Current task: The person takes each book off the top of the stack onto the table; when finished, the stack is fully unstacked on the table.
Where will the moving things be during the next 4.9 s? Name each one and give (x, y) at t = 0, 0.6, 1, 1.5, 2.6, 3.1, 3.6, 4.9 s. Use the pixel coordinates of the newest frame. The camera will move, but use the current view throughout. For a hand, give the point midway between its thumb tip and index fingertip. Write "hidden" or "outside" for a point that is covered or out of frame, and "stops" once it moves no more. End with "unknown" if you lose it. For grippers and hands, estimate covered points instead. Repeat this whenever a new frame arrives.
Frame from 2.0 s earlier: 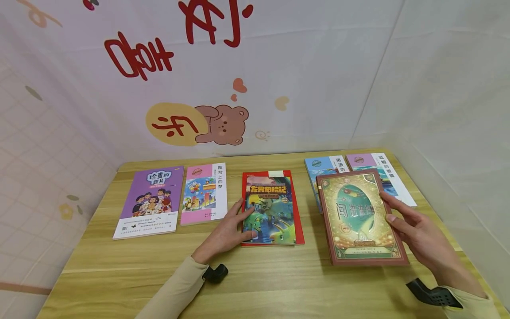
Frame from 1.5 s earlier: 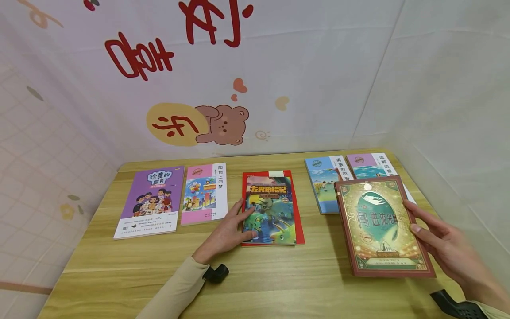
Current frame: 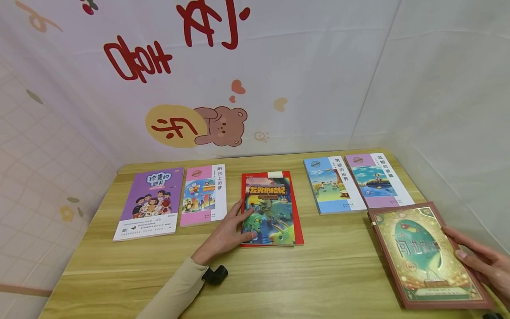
glossy cartoon dinosaur book: (269, 211) (269, 211) (269, 211) (269, 211) (269, 211) (269, 210) (276, 211) (299, 208)
right hand: (455, 242) (452, 238) (447, 235) (405, 219) (316, 205) (299, 206) (298, 203) (317, 193)

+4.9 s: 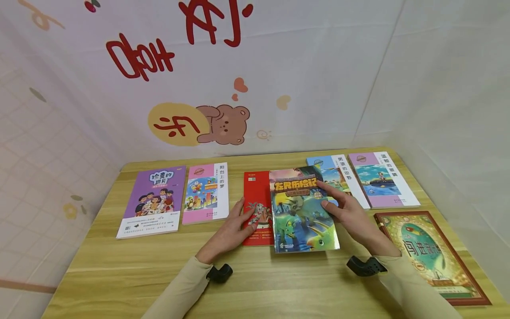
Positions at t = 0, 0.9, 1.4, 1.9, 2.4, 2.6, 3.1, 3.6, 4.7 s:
glossy cartoon dinosaur book: (302, 207) (335, 218) (356, 231) (366, 242) (368, 252) (368, 256) (367, 257) (365, 259) (369, 255)
right hand: (320, 192) (357, 201) (379, 213) (388, 223) (387, 232) (387, 235) (383, 238) (386, 245) (317, 213)

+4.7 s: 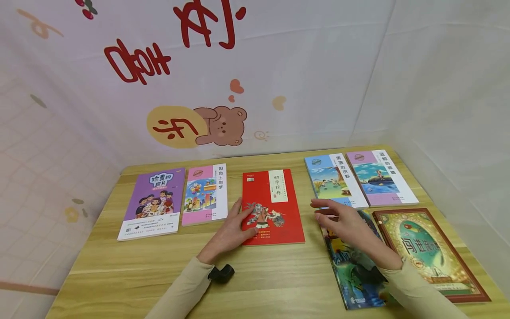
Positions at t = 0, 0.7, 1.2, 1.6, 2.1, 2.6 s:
red book with white title strip: (272, 206) (272, 206) (272, 204) (271, 198) (266, 188) (265, 191)
left hand: (255, 220) (255, 210) (255, 212) (253, 211) (248, 200) (247, 201)
right hand: (315, 212) (293, 217) (295, 219) (295, 212) (290, 199) (286, 199)

